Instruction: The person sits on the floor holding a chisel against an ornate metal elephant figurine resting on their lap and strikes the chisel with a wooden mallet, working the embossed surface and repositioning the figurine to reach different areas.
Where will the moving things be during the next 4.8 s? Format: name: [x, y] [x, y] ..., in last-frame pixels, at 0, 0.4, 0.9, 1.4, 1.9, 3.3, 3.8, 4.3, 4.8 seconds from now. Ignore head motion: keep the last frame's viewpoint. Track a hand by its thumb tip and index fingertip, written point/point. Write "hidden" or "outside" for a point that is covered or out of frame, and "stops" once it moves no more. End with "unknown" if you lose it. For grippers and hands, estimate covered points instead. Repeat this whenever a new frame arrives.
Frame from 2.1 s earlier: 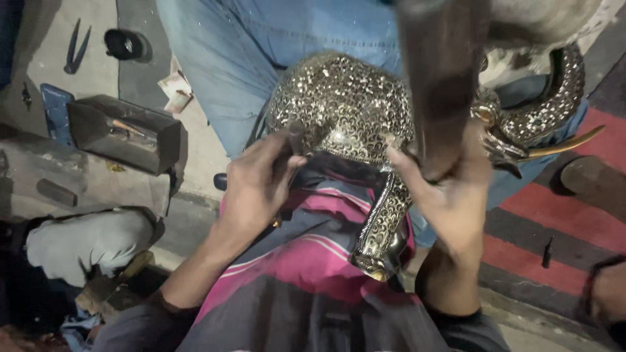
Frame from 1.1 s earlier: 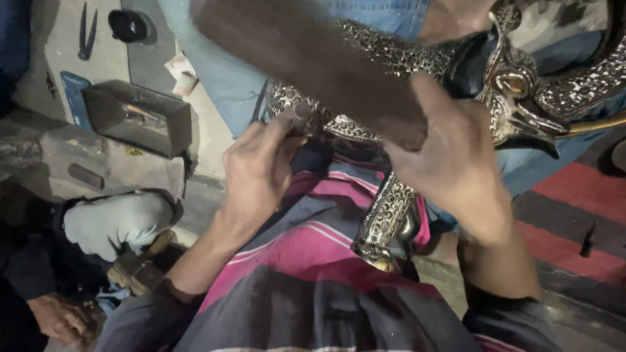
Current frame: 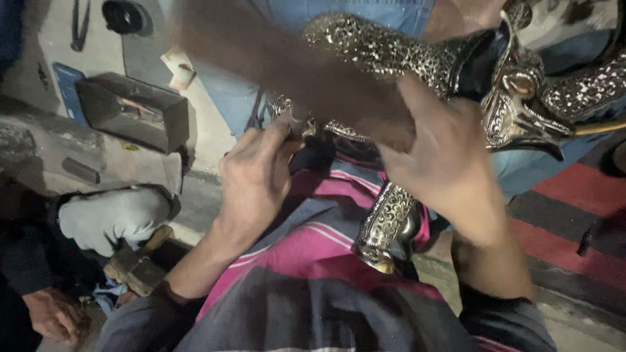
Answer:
dark wooden mallet: [298, 70] [292, 80] [291, 80] [301, 100] [296, 97] [276, 94] [271, 95] [289, 122] [284, 132]
small metal chisel: [297, 122] [297, 131] [297, 131] [293, 137] [288, 140] [283, 145] [285, 150] [280, 158] [276, 165]
left hand: [289, 146]/[294, 127] [284, 152]/[291, 125] [287, 154]/[290, 136] [284, 155]/[287, 136] [283, 158]/[285, 142] [280, 165]/[278, 154] [275, 172]/[277, 153] [277, 170]/[273, 159] [266, 187]/[268, 164]
right hand: [381, 142]/[400, 108] [383, 139]/[389, 84] [373, 147]/[388, 102] [392, 142]/[401, 105] [392, 148]/[386, 98] [383, 164]/[366, 94] [365, 164]/[359, 91] [384, 174]/[359, 107] [392, 176]/[346, 107]

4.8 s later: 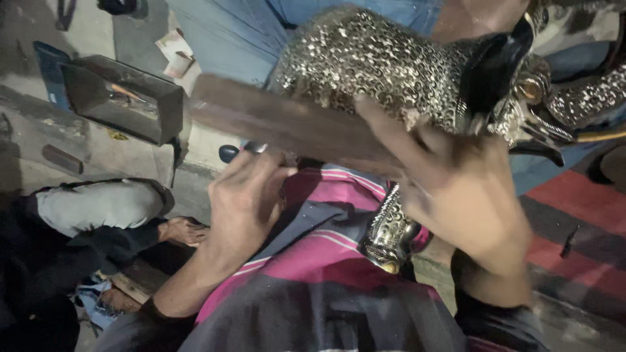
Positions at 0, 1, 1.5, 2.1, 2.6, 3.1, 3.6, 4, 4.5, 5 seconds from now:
dark wooden mallet: [303, 125] [292, 112] [311, 136] [366, 81] [342, 141] [334, 136] [337, 92] [330, 105] [297, 102] [292, 116]
small metal chisel: [291, 159] [286, 162] [271, 163] [280, 154] [268, 161] [266, 154] [268, 144] [265, 143] [259, 138] [253, 145]
ornate metal elephant figurine: [399, 82] [399, 82] [399, 82] [368, 90] [350, 61] stops
left hand: [279, 182]/[283, 158] [276, 185]/[279, 155] [270, 173]/[266, 152] [268, 176]/[275, 139] [259, 174]/[269, 142] [252, 169]/[267, 137] [250, 165]/[259, 141] [246, 164]/[261, 134] [245, 160]/[259, 136] [242, 158]/[251, 144]
right hand: [412, 175]/[374, 102] [385, 178]/[367, 104] [402, 174]/[387, 131] [363, 154]/[408, 135] [402, 182]/[416, 147] [402, 195]/[410, 150] [387, 179]/[385, 133] [393, 181]/[382, 115] [380, 170]/[347, 78] [380, 177]/[346, 103]

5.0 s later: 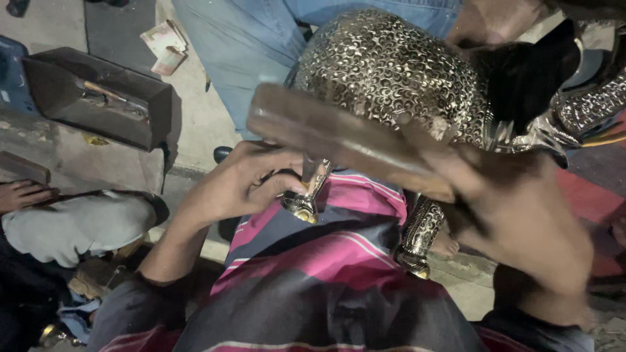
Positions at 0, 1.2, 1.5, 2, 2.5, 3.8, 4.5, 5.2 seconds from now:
dark wooden mallet: [352, 141] [293, 110] [298, 122] [258, 89] [412, 72] [528, 148] [467, 160] [465, 153]
small metal chisel: [310, 170] [285, 159] [284, 162] [276, 153] [254, 99] [448, 172] hidden hidden
ornate metal elephant figurine: [416, 83] [416, 83] [416, 83] [416, 83] [416, 83] [447, 140] [452, 131] [452, 131]
left hand: [298, 183]/[309, 169] [288, 177]/[294, 168] [284, 173]/[286, 172] [281, 171]/[286, 169] [273, 128]/[273, 108] [434, 191]/[431, 166] [426, 198]/[422, 179] [414, 174]/[416, 163]
right hand: [442, 200]/[421, 133] [404, 155]/[361, 95] [400, 142]/[337, 97] [386, 137]/[328, 91] [436, 163]/[471, 107] [544, 226]/[592, 202] [537, 211]/[568, 176] [535, 215]/[564, 180]

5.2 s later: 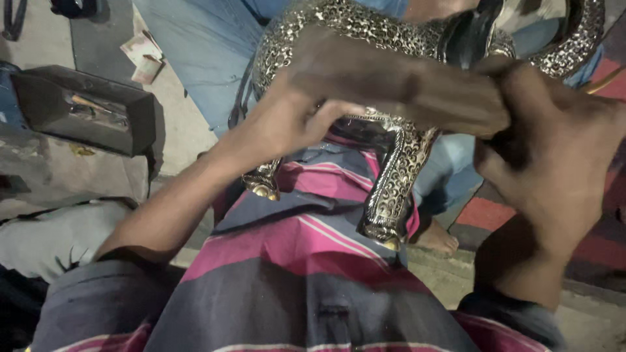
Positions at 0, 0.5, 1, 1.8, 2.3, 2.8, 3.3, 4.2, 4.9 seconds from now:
dark wooden mallet: [401, 86] [431, 56] [396, 45] [380, 59] [367, 50] [373, 64] [389, 57] [356, 49] [369, 58]
small metal chisel: hidden [363, 89] [362, 95] [365, 98] [358, 105] hidden hidden hidden hidden
ornate metal elephant figurine: [381, 54] [393, 82] [379, 21] stops
left hand: [352, 113]/[354, 103] [366, 109]/[353, 87] [368, 103]/[360, 91] [364, 107]/[358, 100] [360, 113]/[361, 106] [357, 108]/[353, 102] [360, 104]/[357, 99] [348, 104]/[348, 98] [350, 114]/[351, 110]
right hand: [482, 142]/[500, 93] [495, 114]/[513, 81] [485, 83]/[501, 37] [477, 93]/[479, 50] [474, 73]/[470, 9] [507, 87]/[491, 20] [482, 79]/[473, 12] [493, 42]/outside [494, 70]/outside

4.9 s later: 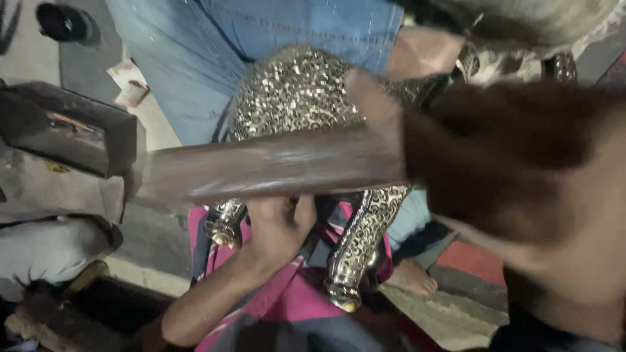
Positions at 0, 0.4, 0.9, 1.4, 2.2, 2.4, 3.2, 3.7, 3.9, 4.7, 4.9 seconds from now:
dark wooden mallet: [298, 164] [297, 137] [285, 153] [314, 161] [232, 145] [237, 190] [326, 161] [317, 154] [271, 155] [297, 168] [317, 162]
left hand: [308, 180]/[310, 176] [314, 170]/[315, 166] [308, 178]/[310, 171] [313, 184]/[314, 174] [310, 180]/[314, 171] [324, 194]/[322, 176] [315, 180]/[319, 175] [319, 175]/[319, 167] [316, 177]/[318, 170] [317, 185]/[323, 177] [320, 178]/[323, 168]
right hand: [423, 190]/[384, 103] [397, 119]/[372, 70] [414, 150]/[380, 71] [426, 199]/[403, 140] [427, 178]/[393, 106] [409, 177]/[371, 102] [439, 180]/[395, 97] [433, 186]/[403, 92] [434, 179]/[425, 84] [437, 187]/[419, 105] [429, 172]/[399, 108]

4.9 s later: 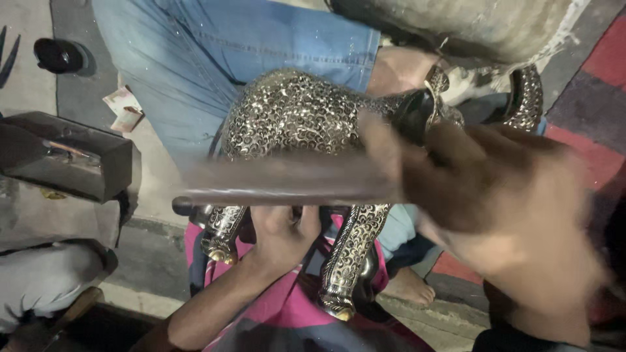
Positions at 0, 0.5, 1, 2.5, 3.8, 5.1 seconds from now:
dark wooden mallet: [303, 180] [314, 174] [297, 188] [283, 196] [330, 186] [337, 155]
left hand: [310, 193]/[312, 183] [315, 196]/[319, 188] [314, 202]/[319, 190] [320, 201]/[327, 193] [329, 199]/[333, 194] [333, 194]/[336, 186]
right hand: [403, 185]/[372, 130] [420, 169]/[367, 120] [412, 180]/[392, 145] [414, 198]/[410, 156] [446, 188]/[401, 132] [461, 190]/[443, 113]

